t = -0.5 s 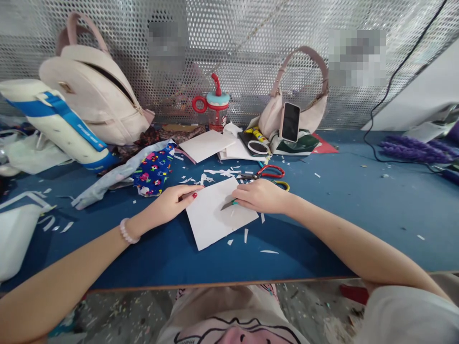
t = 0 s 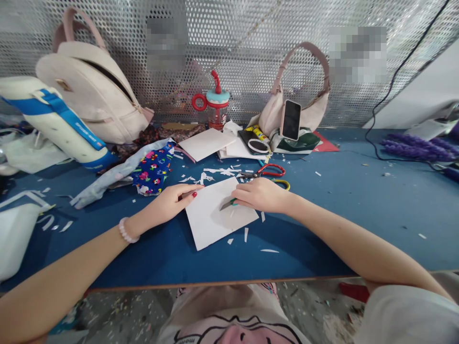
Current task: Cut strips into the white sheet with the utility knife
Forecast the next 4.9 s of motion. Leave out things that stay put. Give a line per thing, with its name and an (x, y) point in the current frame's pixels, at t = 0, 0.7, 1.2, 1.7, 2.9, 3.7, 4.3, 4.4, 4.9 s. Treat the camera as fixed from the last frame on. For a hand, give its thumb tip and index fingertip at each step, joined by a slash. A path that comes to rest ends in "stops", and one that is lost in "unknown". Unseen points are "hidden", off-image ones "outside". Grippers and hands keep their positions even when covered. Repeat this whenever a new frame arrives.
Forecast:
white paper sheet: (219, 212) (219, 212) (219, 212) (219, 213) (209, 187) (208, 164) stops
green-handled utility knife: (230, 203) (231, 203) (229, 203) (230, 204) (232, 195) (242, 167) (240, 165) (240, 166) (237, 168)
left hand: (197, 194)/(204, 187) (197, 194)/(204, 188) (197, 194)/(204, 188) (197, 194)/(204, 189) (184, 178)/(188, 172) (179, 172)/(177, 162) (181, 174)/(179, 165) stops
right hand: (234, 201)/(237, 199) (234, 201)/(236, 199) (234, 201)/(235, 200) (234, 201)/(236, 200) (234, 199)/(231, 191) (250, 174)/(240, 166) (251, 172)/(242, 164) (251, 172)/(241, 164) (248, 174)/(239, 168)

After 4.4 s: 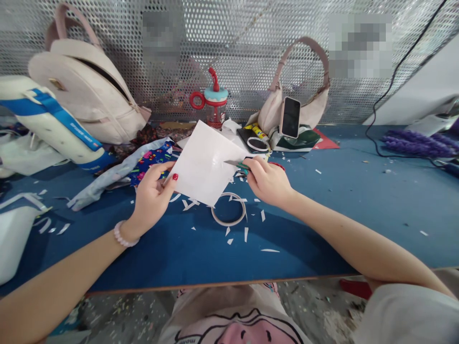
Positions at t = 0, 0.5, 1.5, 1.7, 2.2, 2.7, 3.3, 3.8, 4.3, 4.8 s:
white paper sheet: (208, 163) (208, 163) (209, 164) (209, 164) (217, 174) (217, 176) (218, 176) (218, 176) (218, 176) (207, 226)
green-handled utility knife: (239, 164) (236, 167) (239, 165) (240, 164) (245, 173) (245, 182) (246, 183) (245, 184) (246, 186) (249, 177)
left hand: (179, 174)/(177, 165) (179, 174)/(178, 165) (179, 176)/(179, 166) (179, 176)/(179, 166) (185, 186)/(187, 176) (186, 188)/(186, 176) (189, 190)/(188, 177) (189, 190)/(188, 177) (186, 186)/(185, 174) (193, 195)/(198, 196)
right hand: (250, 171)/(240, 163) (247, 173)/(239, 167) (250, 172)/(241, 164) (251, 171)/(242, 164) (250, 173)/(242, 164) (253, 176)/(241, 176) (258, 176)/(241, 173) (253, 176)/(241, 174) (257, 178)/(242, 180) (247, 182)/(243, 171)

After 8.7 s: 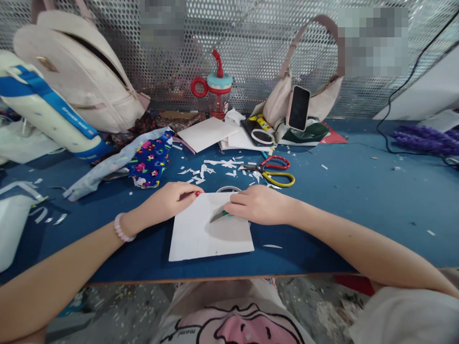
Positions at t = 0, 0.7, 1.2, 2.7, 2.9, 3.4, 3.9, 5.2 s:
green-handled utility knife: (222, 213) (221, 215) (222, 208) (226, 190) stops
right hand: (234, 208)/(231, 210) (233, 209)/(231, 211) (231, 202)/(231, 204) (234, 190)/(233, 190) stops

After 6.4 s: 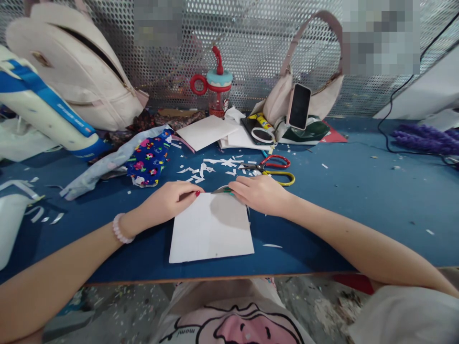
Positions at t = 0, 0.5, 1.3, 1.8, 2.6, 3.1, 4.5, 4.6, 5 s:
green-handled utility knife: (225, 189) (226, 189) (225, 190) (225, 190) (225, 190) (223, 211) (222, 216) stops
right hand: (234, 190)/(233, 191) (234, 189)/(233, 190) (234, 190)/(233, 191) (234, 190)/(233, 191) (234, 190)/(233, 191) (232, 206)/(231, 206) (233, 209)/(233, 212) stops

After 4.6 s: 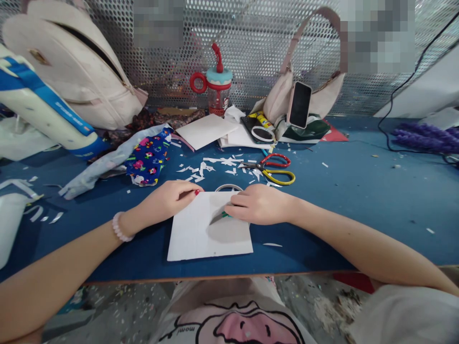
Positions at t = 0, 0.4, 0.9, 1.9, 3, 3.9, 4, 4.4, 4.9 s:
right hand: (233, 208)/(233, 211) (233, 209)/(233, 212) (233, 207)/(232, 210) (233, 209)/(231, 211) (234, 210)/(230, 212) (230, 212)/(219, 216) (231, 211)/(219, 214) stops

